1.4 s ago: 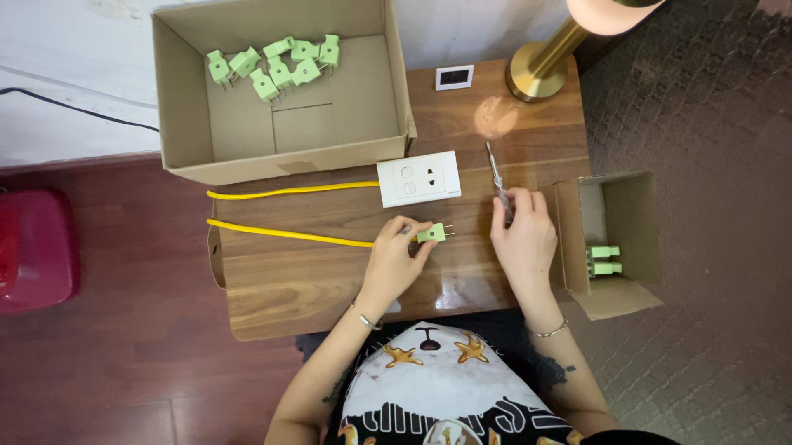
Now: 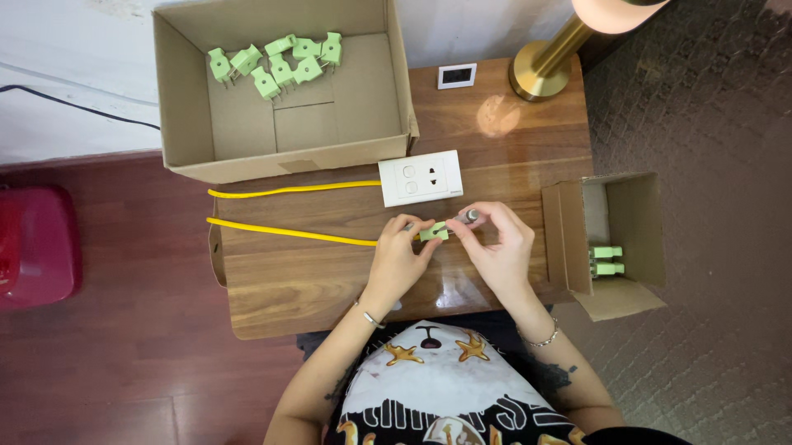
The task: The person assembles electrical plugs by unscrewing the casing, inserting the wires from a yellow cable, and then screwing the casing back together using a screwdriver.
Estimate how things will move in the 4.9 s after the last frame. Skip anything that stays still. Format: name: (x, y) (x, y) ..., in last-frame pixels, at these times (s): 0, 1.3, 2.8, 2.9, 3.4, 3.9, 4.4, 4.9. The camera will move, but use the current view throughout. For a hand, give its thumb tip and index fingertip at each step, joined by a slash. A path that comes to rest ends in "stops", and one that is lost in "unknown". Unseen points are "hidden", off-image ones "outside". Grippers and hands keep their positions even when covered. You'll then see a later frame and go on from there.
clear-handled screwdriver: (464, 219) (450, 229) (444, 225) (445, 225) (445, 228) (451, 236) (442, 222) (440, 230)
right hand: (449, 219)/(463, 213) (441, 245)/(434, 215) (450, 228)/(429, 223) (441, 238)/(428, 216) (451, 231)/(431, 226) (431, 249)/(441, 229) (450, 226)/(427, 206) (441, 237)/(429, 234)

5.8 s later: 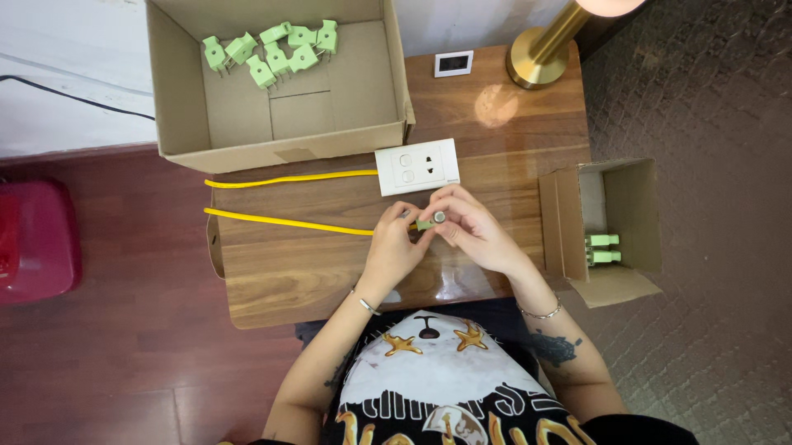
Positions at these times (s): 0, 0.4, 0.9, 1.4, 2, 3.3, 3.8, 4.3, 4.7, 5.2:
clear-handled screwdriver: (438, 218) (441, 224) (438, 219) (440, 221) (450, 217) (493, 161) stops
left hand: (434, 232)/(428, 218) (431, 234)/(429, 219) (433, 233)/(429, 218) (431, 233)/(427, 221) (434, 231)/(430, 214) (433, 233)/(429, 214) (431, 235)/(430, 213) (431, 241)/(428, 220) (430, 247)/(431, 227) (417, 249)/(419, 225)
right hand: (437, 223)/(424, 217) (422, 247)/(429, 215) (436, 224)/(423, 216) (427, 229)/(426, 217) (441, 224)/(438, 211) (495, 189)/(495, 182) (463, 216)/(453, 214) (467, 215)/(457, 212) (440, 238)/(440, 225) (439, 246)/(435, 228)

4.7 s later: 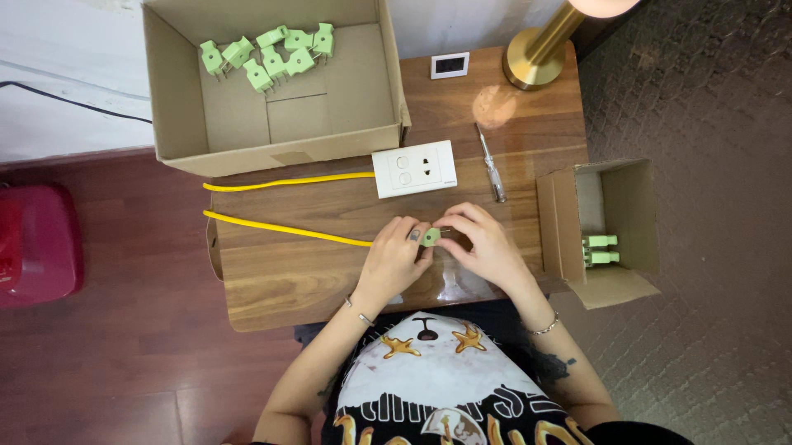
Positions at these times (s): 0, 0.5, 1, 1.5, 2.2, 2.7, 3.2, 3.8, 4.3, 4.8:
green plug cover: (429, 236) (428, 236) (428, 236) (428, 236) (439, 215) (434, 218) (437, 213) (451, 209) stops
left hand: (428, 249)/(428, 228) (415, 250)/(417, 226) (405, 243)/(410, 241) stops
right hand: (437, 239)/(437, 226) (436, 247)/(433, 229) (435, 247)/(430, 228) (434, 247)/(432, 227) (449, 218)/(443, 209) (446, 222)/(439, 218) (446, 219)/(441, 214) (457, 222)/(455, 218) (450, 235)/(449, 235) (448, 234)/(447, 234)

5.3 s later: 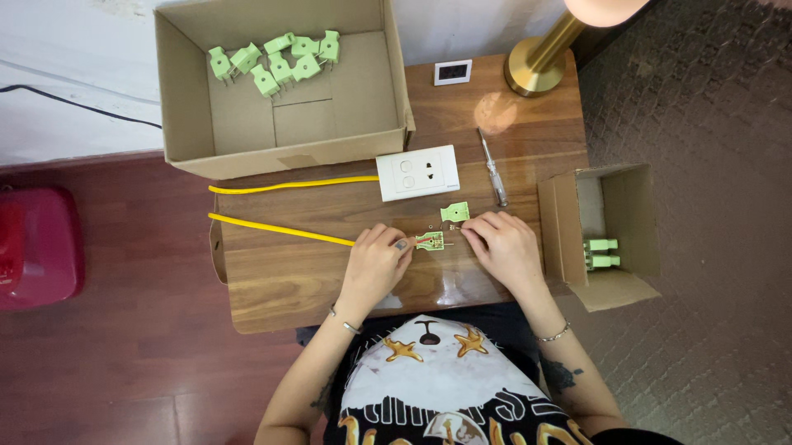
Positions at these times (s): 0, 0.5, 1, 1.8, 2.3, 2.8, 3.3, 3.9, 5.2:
metal plug prong: (448, 244) (448, 244) (446, 244) (457, 235) hidden hidden hidden hidden (456, 228)
left hand: (408, 249)/(408, 251) (409, 247)/(409, 250) (408, 248)/(409, 249) (407, 250)/(407, 250) (407, 249)/(408, 251) (396, 257)/(408, 247) (400, 230)/(408, 225) (405, 210)/(412, 208) (430, 248)/(428, 229)
right hand: (467, 231)/(466, 230) (466, 232)/(463, 231) (451, 247)/(447, 242) (466, 240)/(466, 237) (443, 250)/(442, 234) (442, 251)/(439, 235) (442, 251)/(440, 234) (443, 250)/(439, 234) (466, 237)/(464, 231)

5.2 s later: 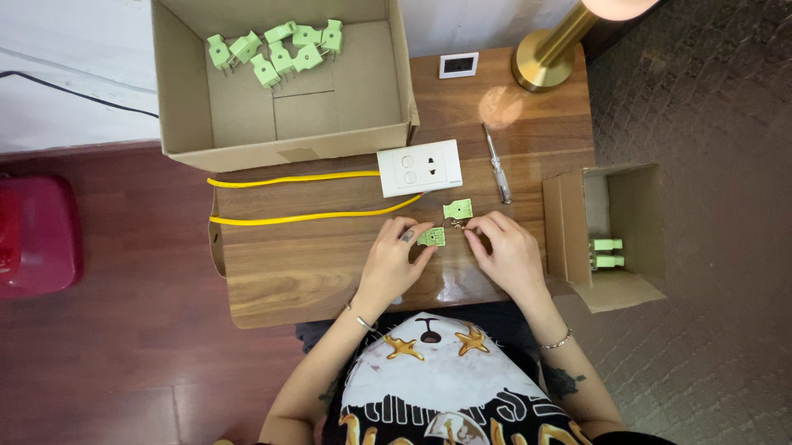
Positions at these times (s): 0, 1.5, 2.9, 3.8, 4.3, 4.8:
metal plug prong: (459, 226) (447, 240) stops
right hand: (469, 235)/(467, 229) (453, 245)/(451, 242) (470, 228)/(469, 225) (456, 233)/(454, 233) (457, 228)/(455, 223) (461, 221)/(456, 210)

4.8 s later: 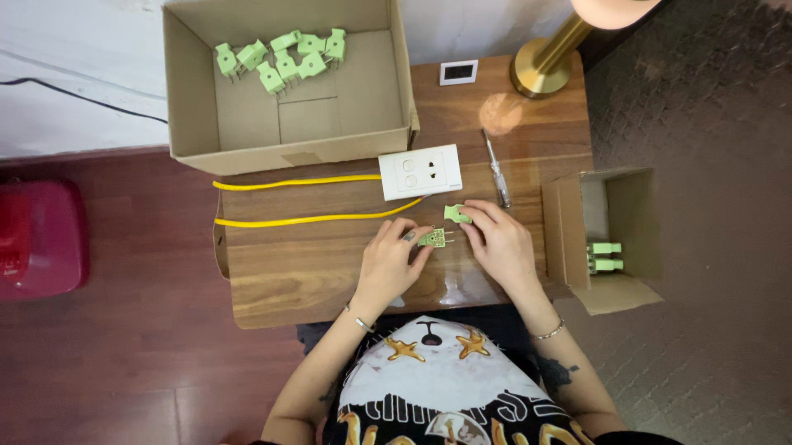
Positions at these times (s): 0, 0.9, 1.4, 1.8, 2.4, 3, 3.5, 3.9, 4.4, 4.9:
green plug cover: (458, 214) (462, 210) (461, 211) (437, 235) (433, 240) stops
left hand: (431, 250)/(430, 233) (430, 250)/(430, 233) (427, 253)/(426, 230) (423, 254)/(423, 220) (423, 254)/(423, 227) (428, 252)/(430, 236) (429, 248)/(427, 245) (433, 252)/(428, 252) (421, 235)/(426, 236) (417, 235)/(417, 230)
right hand: (462, 224)/(457, 213) (466, 222)/(461, 200) (462, 226)/(467, 205) (445, 248)/(442, 227) (442, 253)/(437, 231) (442, 255)/(439, 240) (446, 251)/(445, 241) (448, 251)/(447, 245) (444, 251)/(443, 233) (443, 250)/(442, 233)

